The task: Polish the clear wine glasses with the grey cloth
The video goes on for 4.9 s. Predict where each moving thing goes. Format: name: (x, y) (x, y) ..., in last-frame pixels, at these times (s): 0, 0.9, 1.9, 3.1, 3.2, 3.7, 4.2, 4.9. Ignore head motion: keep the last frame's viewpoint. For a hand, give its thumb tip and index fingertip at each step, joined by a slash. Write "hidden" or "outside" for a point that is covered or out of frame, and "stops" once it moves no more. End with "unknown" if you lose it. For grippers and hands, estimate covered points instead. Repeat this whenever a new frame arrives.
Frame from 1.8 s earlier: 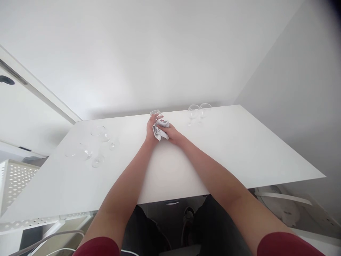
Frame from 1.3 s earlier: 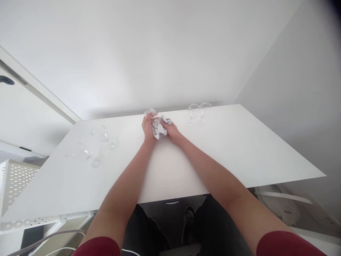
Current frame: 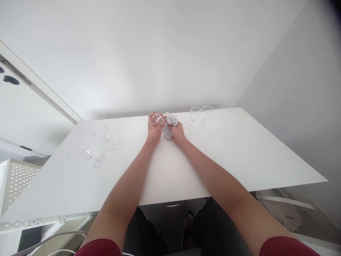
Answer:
grey cloth: (169, 124) (171, 126) (167, 124) (162, 138) (161, 139) (210, 148) (209, 143) (209, 144)
clear wine glass: (157, 119) (158, 120) (149, 118) (161, 120) (162, 120) (212, 126) (209, 122) (209, 122)
left hand: (165, 122)/(157, 116) (166, 122)/(157, 116) (157, 117)/(151, 115) (163, 128)/(163, 116) (162, 128)/(161, 116) (159, 131)/(160, 123) (160, 132)/(161, 125) (160, 146)/(160, 143)
right hand: (167, 123)/(168, 121) (168, 124)/(171, 122) (167, 119)/(166, 121) (163, 140)/(161, 136) (166, 141)/(162, 137) (211, 150)/(204, 141) (211, 145)/(204, 136) (210, 146)/(208, 139)

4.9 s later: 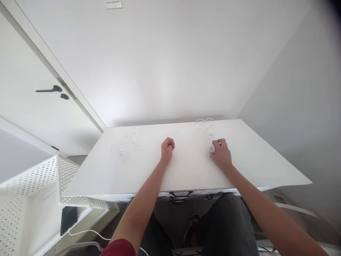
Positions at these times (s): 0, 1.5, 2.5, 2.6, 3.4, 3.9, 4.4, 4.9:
grey cloth: (212, 149) hidden (183, 143) (181, 145) (179, 148) (180, 147) stops
clear wine glass: (119, 151) (165, 144) (168, 145) (169, 144) (171, 148) stops
left hand: (172, 148)/(173, 145) (162, 143)/(164, 137) (171, 147)/(171, 140) (172, 147)/(173, 142) (177, 150)/(175, 144) stops

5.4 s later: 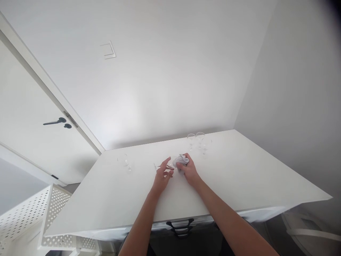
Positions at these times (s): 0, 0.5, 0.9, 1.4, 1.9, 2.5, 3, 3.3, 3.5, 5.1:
clear wine glass: (169, 166) (176, 174) (172, 164) (171, 163) (173, 169) (176, 173) (174, 171) (176, 168) (172, 164) (175, 164)
left hand: (172, 170)/(170, 160) (172, 170)/(175, 169) (171, 169)/(170, 163) (169, 168)/(168, 163) (174, 175)/(174, 170) (175, 177)/(177, 172) (174, 176)/(175, 175) (176, 174)/(176, 167) (170, 168)/(169, 164) (174, 174)/(174, 177)
right hand: (178, 162)/(184, 160) (181, 159)/(187, 160) (185, 155)/(186, 153) (185, 164)/(183, 150) (181, 163)/(178, 152) (187, 164)/(179, 155) (177, 165)/(178, 162) (184, 156)/(180, 159) (185, 157)/(180, 156) (174, 168)/(173, 165)

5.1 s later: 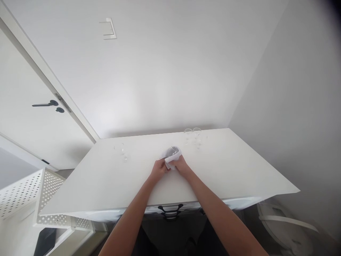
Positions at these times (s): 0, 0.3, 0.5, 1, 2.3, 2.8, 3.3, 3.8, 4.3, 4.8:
grey cloth: (172, 156) (176, 155) (171, 156) (179, 154) (172, 152) (172, 159) (173, 154) (168, 159) (164, 163) (166, 165)
clear wine glass: (170, 156) (172, 157) (170, 156) (165, 153) (168, 154) (169, 160) (170, 158) (162, 155) (157, 154) (159, 155)
left hand: (168, 165)/(169, 168) (169, 164)/(169, 168) (168, 163)/(169, 166) (164, 158)/(164, 164) (165, 158)/(167, 163) (168, 164)/(167, 169) (171, 163)/(170, 163) (169, 165)/(161, 152) (156, 154)/(157, 149) (156, 154)/(157, 148)
right hand: (170, 160)/(169, 157) (174, 154)/(173, 155) (166, 161)/(167, 157) (176, 153)/(178, 150) (178, 148)/(171, 148) (170, 160)/(167, 155) (175, 151)/(169, 147) (167, 156)/(165, 157) (168, 158)/(165, 160) (165, 162)/(169, 162)

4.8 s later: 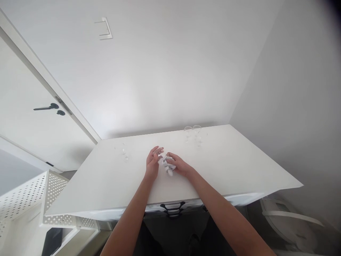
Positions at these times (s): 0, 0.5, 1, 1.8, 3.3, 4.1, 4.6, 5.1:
grey cloth: (167, 163) (175, 150) (173, 152) (173, 153) hidden hidden hidden hidden
clear wine glass: (159, 154) (158, 152) (163, 156) (164, 156) (167, 148) (190, 141) stops
left hand: (156, 153)/(158, 147) (156, 153)/(154, 146) (168, 161)/(162, 151) (168, 161)/(163, 150) (153, 151)/(153, 148) (125, 161)/(126, 163) (120, 159)/(120, 153) (121, 158)/(121, 152)
right hand: (166, 160)/(170, 160) (179, 147)/(181, 153) (172, 152)/(174, 153) (173, 151)/(173, 151) (174, 161)/(169, 159) (191, 156)/(190, 152) stops

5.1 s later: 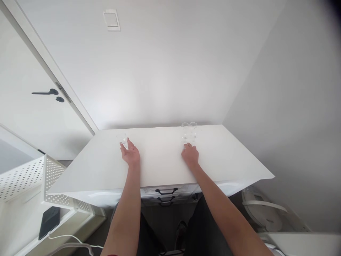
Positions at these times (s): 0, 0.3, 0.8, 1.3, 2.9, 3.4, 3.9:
grey cloth: hidden (178, 147) (172, 149) (163, 144) (157, 143) (159, 144) (159, 145)
clear wine glass: (124, 141) (124, 142) (145, 139) (150, 142) (150, 142) (153, 142) (152, 143)
left hand: (121, 147)/(121, 141) (123, 145)/(123, 141) (142, 141)/(141, 135) (156, 143)/(148, 137) (149, 141)/(152, 138) (152, 142)/(154, 137) (152, 142)/(154, 139)
right hand: (186, 150)/(184, 146) (182, 149)/(179, 146) (172, 149)/(174, 151) (165, 140)/(164, 138) (156, 150)/(159, 137) (159, 146)/(162, 134) (155, 148)/(156, 137)

